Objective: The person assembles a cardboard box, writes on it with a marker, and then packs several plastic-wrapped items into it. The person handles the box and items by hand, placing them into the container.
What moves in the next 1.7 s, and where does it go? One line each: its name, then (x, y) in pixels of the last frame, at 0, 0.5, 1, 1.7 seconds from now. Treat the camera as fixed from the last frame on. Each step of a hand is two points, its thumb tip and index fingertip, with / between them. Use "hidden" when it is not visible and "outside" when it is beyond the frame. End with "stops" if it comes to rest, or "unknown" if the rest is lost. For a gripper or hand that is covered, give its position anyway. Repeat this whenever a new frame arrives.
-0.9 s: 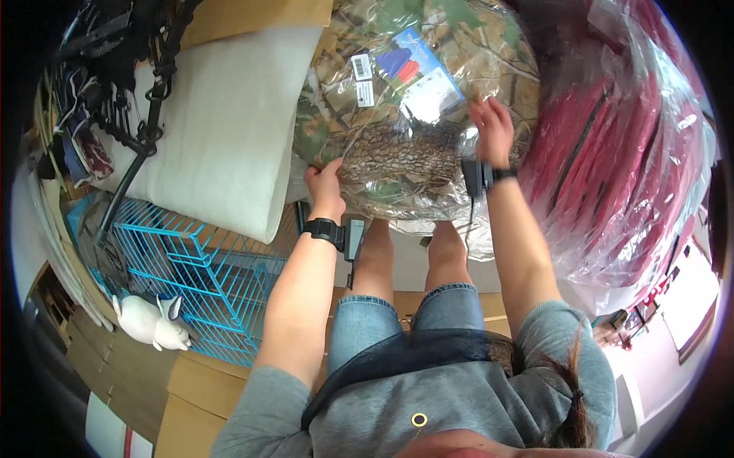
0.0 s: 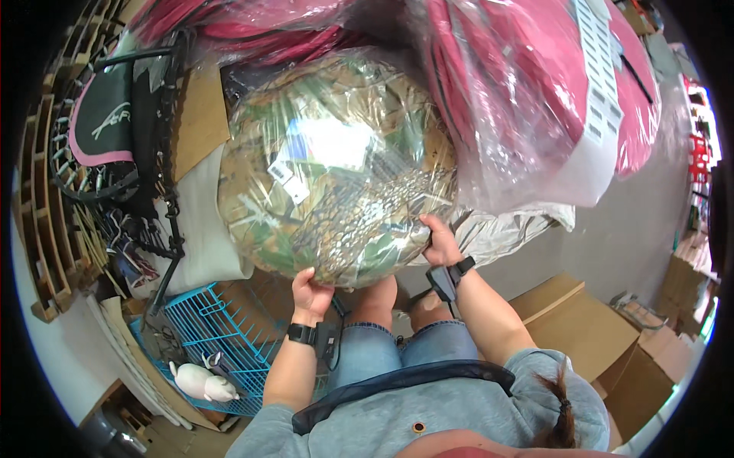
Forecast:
plastic-wrapped round camouflage package: (337, 172) (437, 356) (591, 404) (618, 420)
left hand: (313, 272)/(321, 252) (392, 423)/(400, 397) (550, 432)/(556, 407) (620, 281)/(612, 275)
right hand: (422, 218)/(416, 211) (505, 358)/(491, 347) (588, 420)/(591, 407) (597, 456)/(599, 452)

